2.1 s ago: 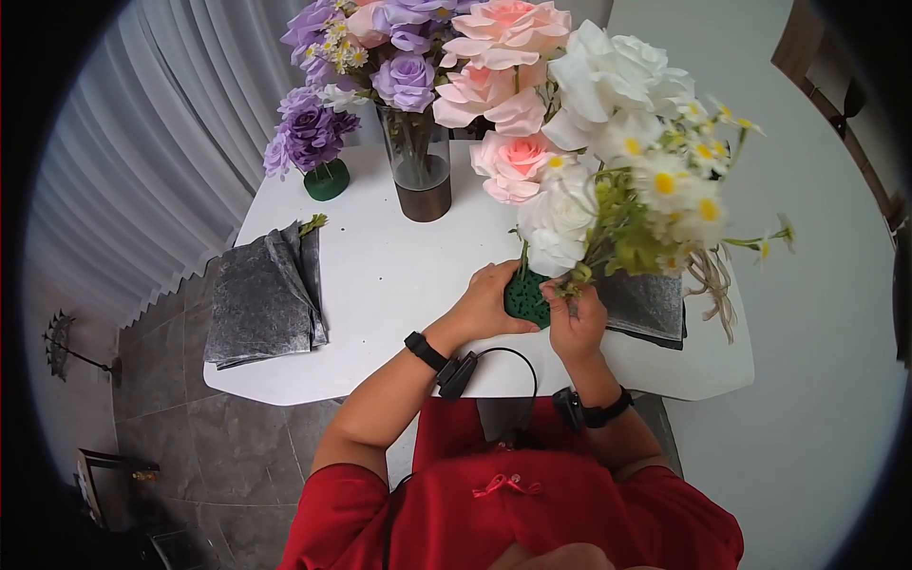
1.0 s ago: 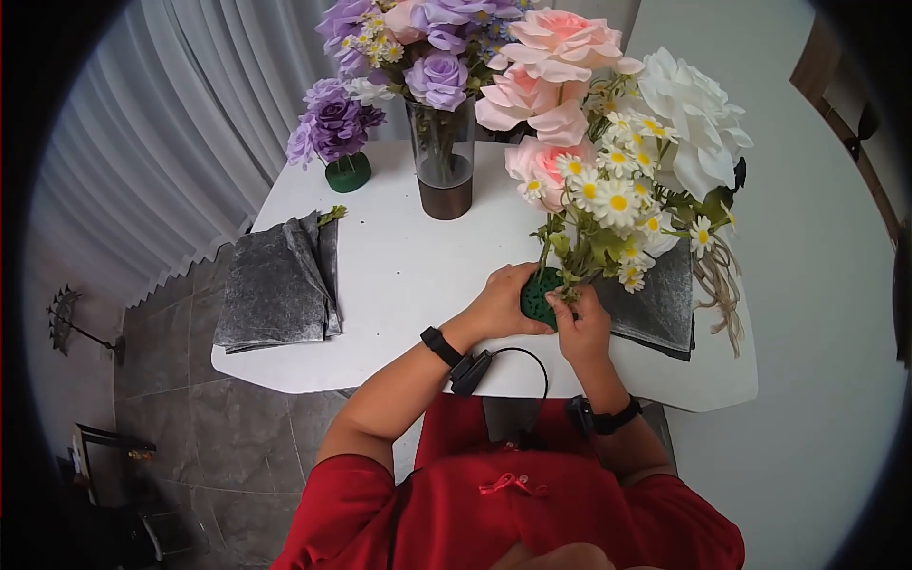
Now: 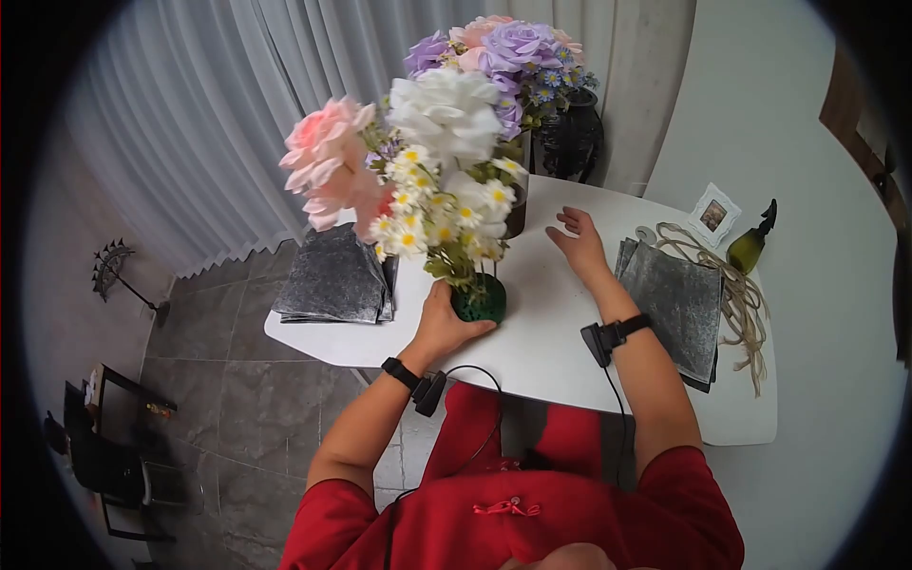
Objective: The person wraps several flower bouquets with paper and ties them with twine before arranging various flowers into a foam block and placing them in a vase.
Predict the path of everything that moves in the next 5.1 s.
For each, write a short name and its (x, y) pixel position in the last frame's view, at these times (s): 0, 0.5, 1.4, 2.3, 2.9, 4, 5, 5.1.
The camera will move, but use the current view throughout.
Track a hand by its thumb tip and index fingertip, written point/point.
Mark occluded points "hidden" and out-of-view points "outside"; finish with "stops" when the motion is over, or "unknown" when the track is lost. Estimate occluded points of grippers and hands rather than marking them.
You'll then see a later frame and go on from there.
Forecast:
round green foam block with flowers: (479, 299) (458, 267) (462, 269) stops
tall glass vase with flowers: (516, 199) (499, 189) (558, 192) (565, 198) stops
white daisy sprig: (435, 221) (433, 168) (449, 168) (489, 159) stops
purple rose stem: (428, 54) (428, 54) (428, 54) (625, 97) (625, 69) (644, 86) (720, 90) (663, 103)
left hand: (488, 323)/(465, 281) (471, 288)/(437, 255) (470, 289)/(439, 254) (477, 291)/(446, 258) stops
right hand: (548, 230)/(566, 210) (486, 200)/(530, 167) (563, 217)/(580, 172) (597, 146)/(618, 139) (609, 112)/(618, 109) (605, 118)/(610, 124) (688, 120)/(664, 108) (622, 159)/(596, 148)

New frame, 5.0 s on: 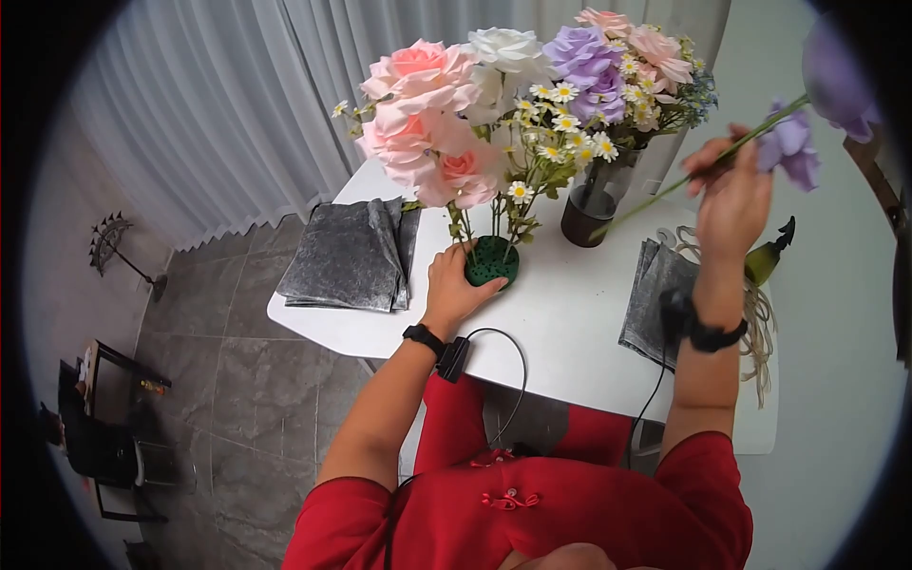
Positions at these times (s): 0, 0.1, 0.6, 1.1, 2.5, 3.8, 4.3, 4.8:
white daisy sprig: (551, 145) (551, 145) (551, 145) hidden (480, 159) (489, 157) (482, 158) (509, 152)
purple rose stem: (784, 121) (728, 121) (561, 126) (516, 136) (548, 135) (548, 119) (537, 122) (562, 116)
right hand: (749, 143)/(724, 125) (687, 173)/(658, 155) (514, 204)/(507, 199) (510, 228)/(505, 222) (514, 222)/(511, 215) (514, 211)/(512, 211) (504, 225)/(503, 222) (604, 182)/(603, 178)

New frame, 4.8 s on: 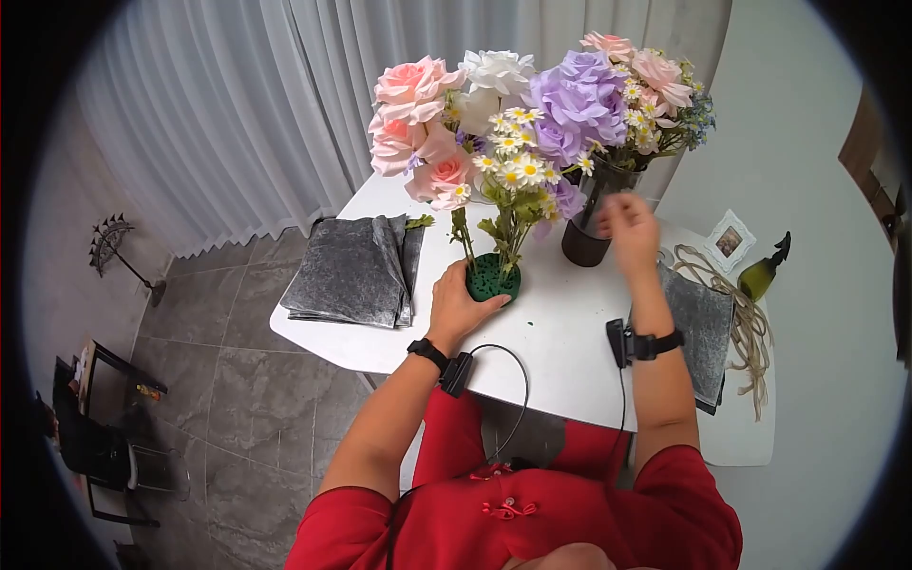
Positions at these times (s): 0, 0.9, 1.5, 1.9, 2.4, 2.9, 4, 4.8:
white daisy sprig: (514, 174) (514, 176) (514, 176) (573, 174) (542, 152) (542, 152) (563, 130) (561, 104)
purple rose stem: (567, 140) (568, 138) (568, 138) (578, 103) (576, 86) (576, 86) (584, 93) (519, 75)
blue daisy sprig: (693, 120) (691, 127) (768, 108) (743, 196) (591, 196) (576, 186) (569, 201) (592, 159)
left hand: (504, 300)/(470, 262) (503, 299)/(474, 261) (497, 302)/(473, 257) (505, 310)/(479, 267) (504, 308)/(482, 265) (505, 309)/(481, 262) (510, 305)/(485, 271) (486, 310)/(452, 264)
right hand: (605, 203)/(604, 200) (646, 156)/(652, 161) (743, 109)/(745, 115) (709, 227)/(708, 201) (543, 239)/(543, 230) (530, 236)/(537, 224) (539, 250)/(559, 214) (641, 211)/(640, 189)

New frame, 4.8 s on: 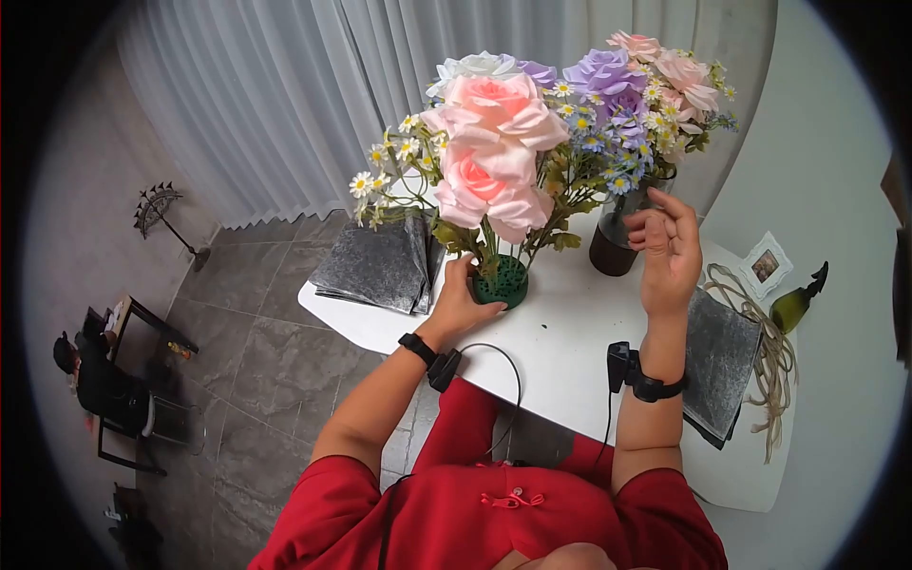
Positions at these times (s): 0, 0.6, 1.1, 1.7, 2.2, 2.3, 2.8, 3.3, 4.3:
purple rose stem: (533, 74) (532, 75) (533, 72) (533, 72) (533, 72) (533, 72) (535, 70) (445, 116) hidden
blue daisy sprig: (598, 160) (597, 162) (598, 158) (598, 158) (598, 158) (598, 158) (607, 152) (411, 156) (388, 176)
purple rose stem: (607, 93) (607, 93) (612, 92) (630, 111) (633, 109) (657, 111) (696, 76) (814, 234) (408, 156)
left hand: (500, 307)/(472, 258) (503, 309)/(485, 261) (504, 309)/(482, 262) (504, 310)/(482, 262) (500, 306)/(483, 258) (500, 306)/(483, 258) (499, 307)/(483, 260) (501, 316)/(488, 269) (504, 312)/(489, 266)
right hand: (648, 217)/(652, 195) (683, 196)/(682, 196) (640, 175)/(648, 180) (631, 174)/(646, 173) (633, 163)/(649, 152) (641, 159)/(657, 150) (681, 114)/(686, 107) (830, 251)/(795, 209) (460, 217)/(460, 187)

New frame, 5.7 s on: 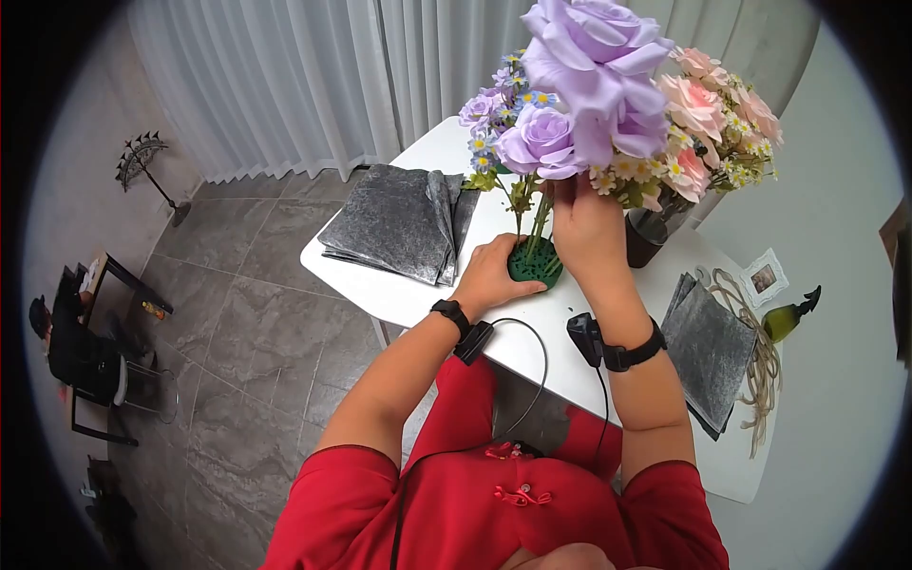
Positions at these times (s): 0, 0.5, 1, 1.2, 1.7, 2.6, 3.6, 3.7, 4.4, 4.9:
purple rose stem: hidden (533, 42) (536, 46) hidden hidden (514, 70) (515, 67) (521, 69) (513, 71) (512, 68)
blue daisy sprig: (499, 135) (500, 121) (498, 123) (498, 123) (498, 123) (545, 152) (542, 160) (548, 165) (540, 168) (535, 170)
purple rose stem: (581, 114) (591, 105) (584, 99) (561, 108) (542, 120) (676, 141) (670, 128) (682, 130) (662, 123) (651, 145)
right hand: (556, 183)/(561, 177) (560, 163)/(571, 146) (559, 154)/(567, 144) (549, 163)/(554, 154) (536, 180)/(546, 167) (568, 243)/(567, 229) (560, 254)/(559, 258) (563, 253)/(563, 257) (561, 258)/(565, 260) (550, 269)/(559, 275)

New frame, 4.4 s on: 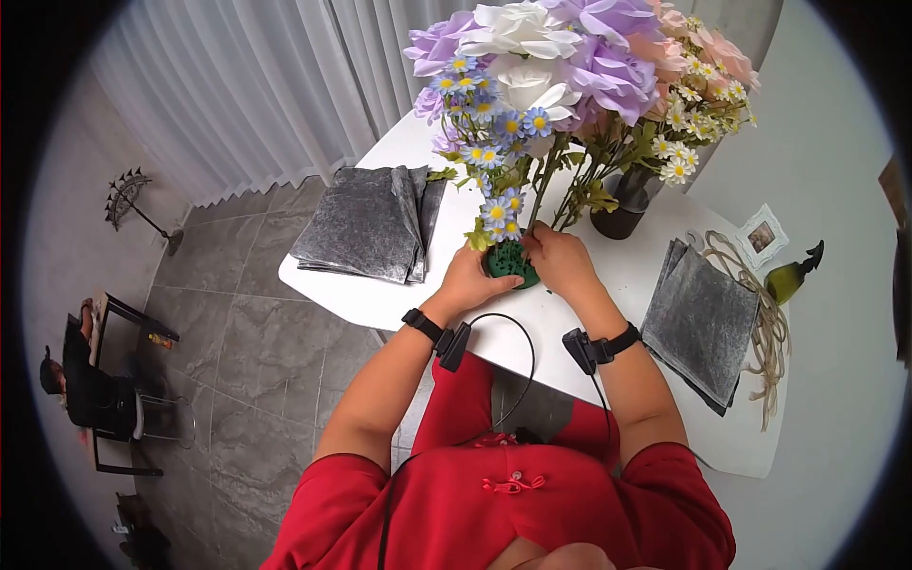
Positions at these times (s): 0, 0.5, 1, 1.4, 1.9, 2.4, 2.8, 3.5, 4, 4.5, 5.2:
blue daisy sprig: (489, 150) (479, 153) (483, 154) (463, 152) (463, 140) stops
purple rose stem: (606, 78) (595, 104) (609, 109) (590, 112) stops
white daisy sprig: (720, 107) (720, 107) (720, 107) (720, 107) (720, 107) (714, 105) (748, 69) hidden (784, 243) (681, 175) (638, 206)
right hand: (529, 240)/(534, 242) (519, 253)/(531, 258) (526, 262)/(536, 262) (664, 196)/(653, 193) (669, 178)/(672, 177) (675, 134)/(684, 124) (718, 84)/(710, 89) unknown

